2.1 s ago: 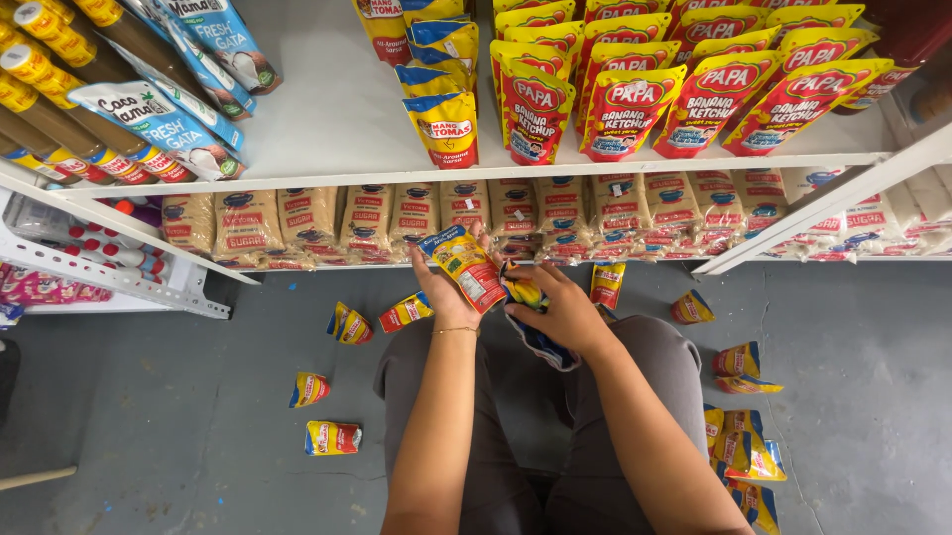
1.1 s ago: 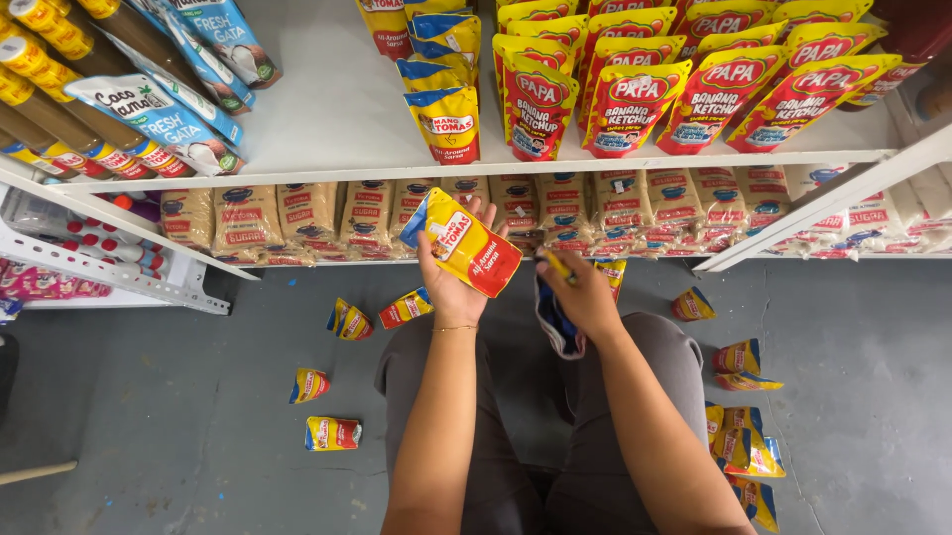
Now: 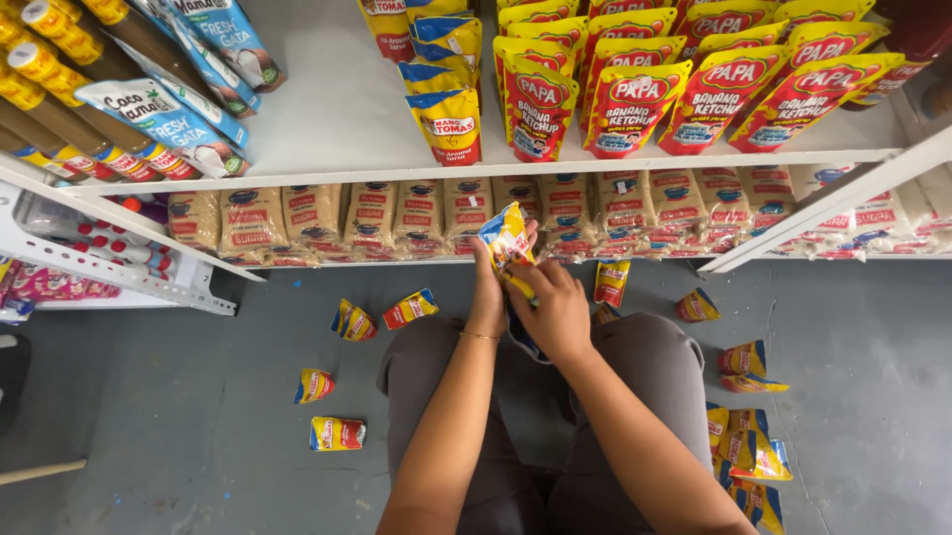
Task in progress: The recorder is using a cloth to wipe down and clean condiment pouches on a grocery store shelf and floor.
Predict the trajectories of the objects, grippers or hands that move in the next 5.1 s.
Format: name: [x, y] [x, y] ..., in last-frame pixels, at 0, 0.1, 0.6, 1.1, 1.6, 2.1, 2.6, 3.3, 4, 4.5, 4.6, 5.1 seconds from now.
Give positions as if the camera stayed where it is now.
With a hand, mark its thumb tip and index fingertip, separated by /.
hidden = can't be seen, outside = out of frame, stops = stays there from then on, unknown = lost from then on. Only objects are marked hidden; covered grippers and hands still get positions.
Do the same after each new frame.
yellow Mang Tomas sauce pouch: [507, 241] [512, 242] [524, 246] [527, 250] [531, 276] [454, 263] [287, 15] outside [352, 24] stops
blue patterned cloth: [524, 330] [538, 321] [537, 318] [537, 313] [561, 303] [542, 287] [436, 37] outside outside [454, 42] [487, 79] [556, 244]
left hand: [468, 236]/[522, 218] [475, 235]/[533, 222] [495, 241]/[549, 234] [503, 243]/[550, 243] [500, 243]/[542, 245] [449, 234]/[453, 229] outside outside outside [308, 75]/[289, 68] [365, 115]/[347, 113] [474, 251]/[470, 246]
right hand: [511, 291]/[512, 269] [527, 272]/[530, 255] [528, 271]/[533, 252] [527, 266]/[534, 244] [556, 249]/[573, 213] [503, 232]/[507, 210] outside outside outside outside [433, 17]/outside [531, 209]/[536, 191]

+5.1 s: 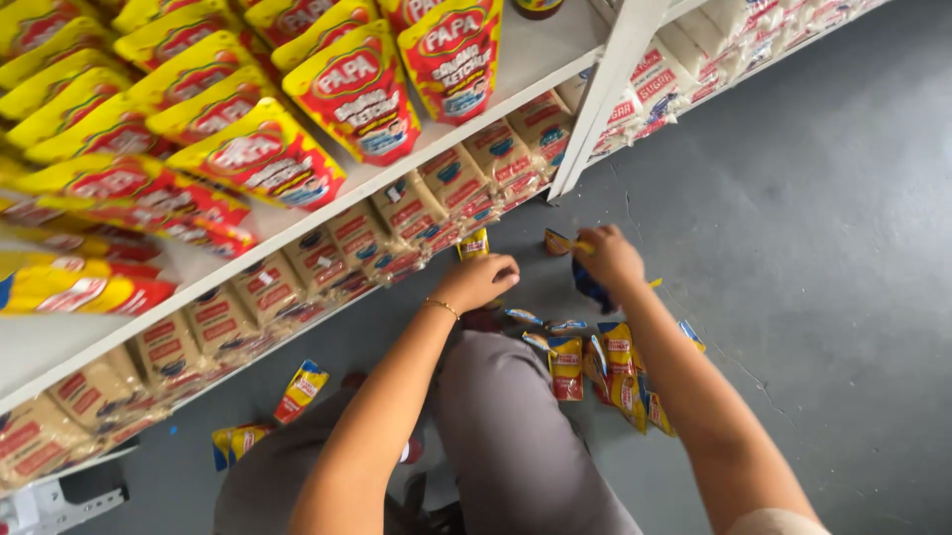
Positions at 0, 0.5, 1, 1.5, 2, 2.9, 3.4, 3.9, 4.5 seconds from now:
blue patterned cloth: [592, 282] [575, 298] [587, 347] [574, 282] [549, 332] [530, 313] [521, 292] [518, 333] [569, 357]
yellow Mang Tomas sauce pouch: [558, 242] [567, 247] [518, 286] [542, 324] [537, 281] [545, 292] [530, 279] [550, 275] [556, 269]
left hand: [518, 280]/[514, 275] [518, 317]/[515, 308] [545, 299]/[521, 239] [510, 262]/[558, 261] [511, 261]/[549, 261] [517, 275]/[547, 274] [501, 272]/[536, 268] [486, 268]/[551, 259] [534, 286]/[529, 258]
right hand: [573, 247]/[579, 231] [566, 266]/[574, 255] [560, 300]/[547, 282] [579, 243]/[594, 222] [535, 323]/[530, 299] [538, 335]/[524, 315] [534, 321]/[520, 298] [532, 364]/[517, 341] [549, 335]/[588, 282]

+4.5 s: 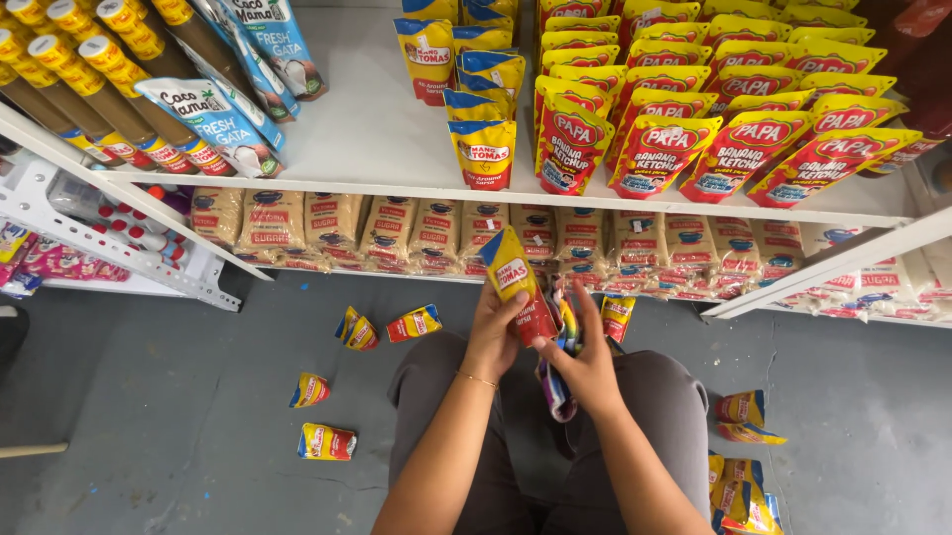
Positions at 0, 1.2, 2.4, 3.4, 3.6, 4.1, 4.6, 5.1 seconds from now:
blue patterned cloth: [558, 364] [571, 347] [538, 328] [575, 354] [554, 343] [563, 358] [552, 357] [512, 350]
yellow Mang Tomas sauce pouch: [516, 285] [496, 295] [533, 290] [552, 320] [555, 306] [543, 318] [520, 302] [490, 288]
left hand: [521, 290]/[515, 260] [459, 283]/[505, 265] [503, 287]/[552, 276] [529, 297]/[565, 300] [533, 297]/[567, 299] [520, 291]/[560, 290] [489, 279]/[535, 263] [457, 270]/[494, 248]
right hand: [536, 342]/[577, 284] [586, 308]/[585, 291] [529, 337]/[532, 309] [578, 303]/[585, 280] [545, 326]/[551, 294] [560, 318]/[565, 291] [539, 330]/[543, 299] [502, 364]/[498, 334]

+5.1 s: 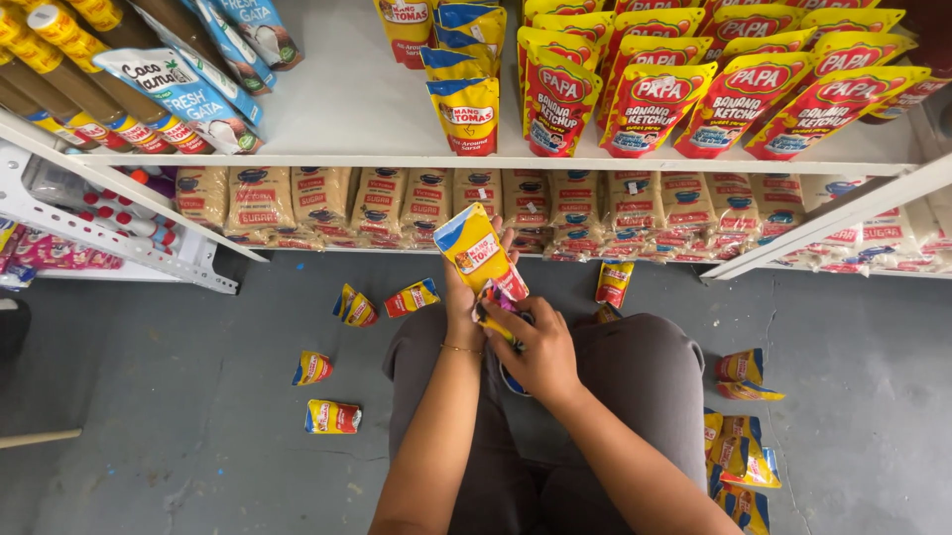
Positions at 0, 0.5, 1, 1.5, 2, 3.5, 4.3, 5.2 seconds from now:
blue patterned cloth: [503, 320] [503, 324] [544, 349] [540, 354] [526, 335] [504, 338] [560, 308] [573, 315]
yellow Mang Tomas sauce pouch: [480, 257] [471, 255] [484, 267] [488, 267] [495, 271] [513, 273] [523, 327] [512, 293]
left hand: [445, 240]/[483, 216] [434, 242]/[465, 212] [434, 251]/[490, 213] [442, 258]/[495, 228] [462, 261]/[476, 237] [485, 251]/[527, 231] [529, 278]/[559, 263] [483, 269]/[533, 232]
right hand: [493, 334]/[488, 304] [492, 336]/[488, 304] [531, 302]/[535, 281] [529, 306]/[525, 281] [511, 329]/[521, 302] [493, 350]/[490, 321] [558, 278]/[566, 249] [575, 280]/[585, 253]

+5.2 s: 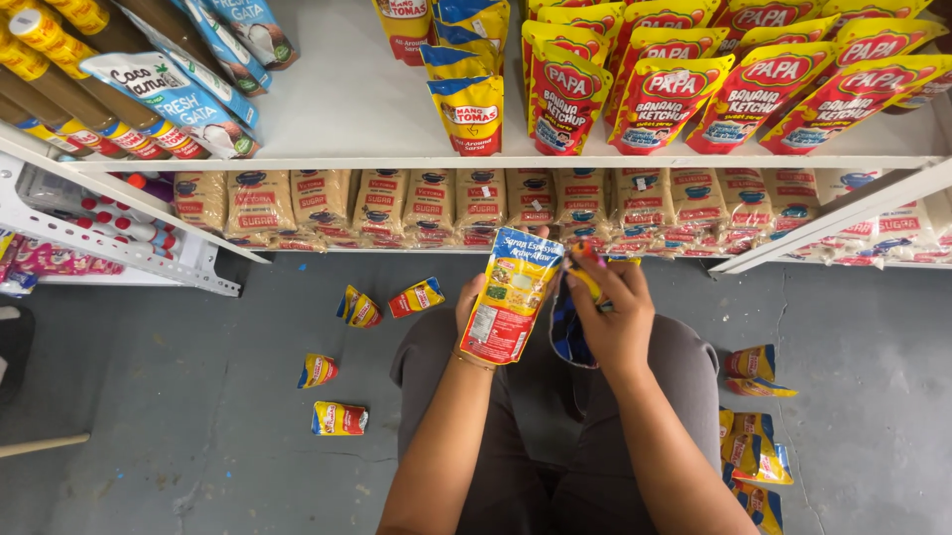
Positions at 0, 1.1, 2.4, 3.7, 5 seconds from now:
blue patterned cloth: [573, 317] [533, 347] [547, 319] [583, 322] [584, 312]
yellow Mang Tomas sauce pouch: [510, 296] [498, 286] [530, 297] [547, 312] [557, 300]
left hand: [480, 273]/[530, 233] [469, 262]/[512, 224] [511, 269]/[548, 263] [548, 301]/[571, 277] [550, 281]/[563, 270]
right hand: [574, 281]/[583, 254] [524, 321]/[529, 284] [539, 305]/[544, 277] [590, 280]/[604, 251] [593, 269]/[614, 248]

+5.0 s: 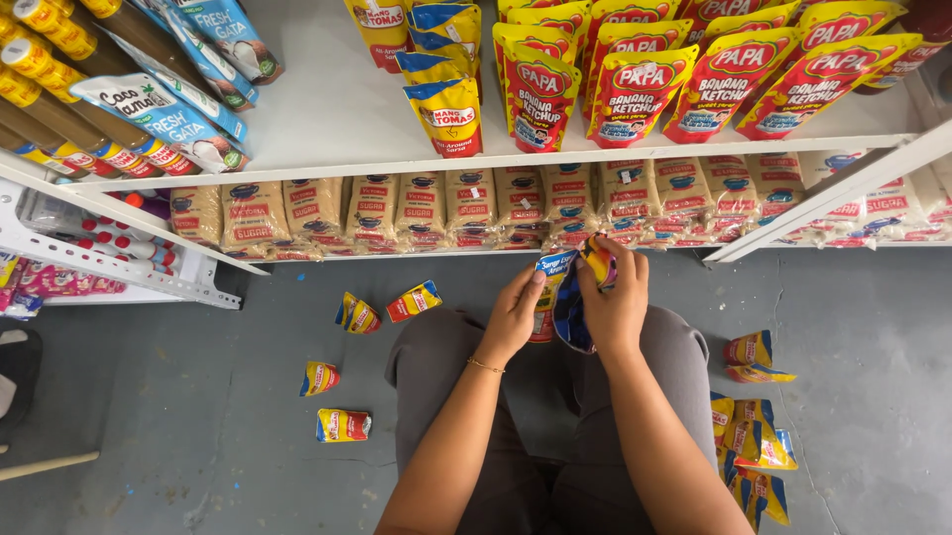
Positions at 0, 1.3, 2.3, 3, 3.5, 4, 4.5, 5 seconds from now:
blue patterned cloth: [576, 305] [577, 305] [534, 323] [540, 329] [518, 337] [543, 327] [518, 349] [536, 338]
yellow Mang Tomas sauce pouch: [549, 294] [546, 292] [538, 258] [508, 258] [495, 252] [497, 261] [510, 268] [515, 287]
left hand: [540, 275]/[554, 264] [531, 273]/[554, 267] [511, 267]/[527, 270] [474, 255]/[499, 238] [449, 256]/[481, 235] [455, 254]/[474, 236] [473, 250]/[528, 236] [497, 261]/[539, 237]
right hand: [582, 262]/[602, 239] [583, 263]/[602, 238] [529, 305]/[532, 272] [541, 289]/[549, 262] [513, 312]/[520, 279] [543, 295]/[550, 289] [511, 332]/[519, 284] [530, 320]/[532, 295]

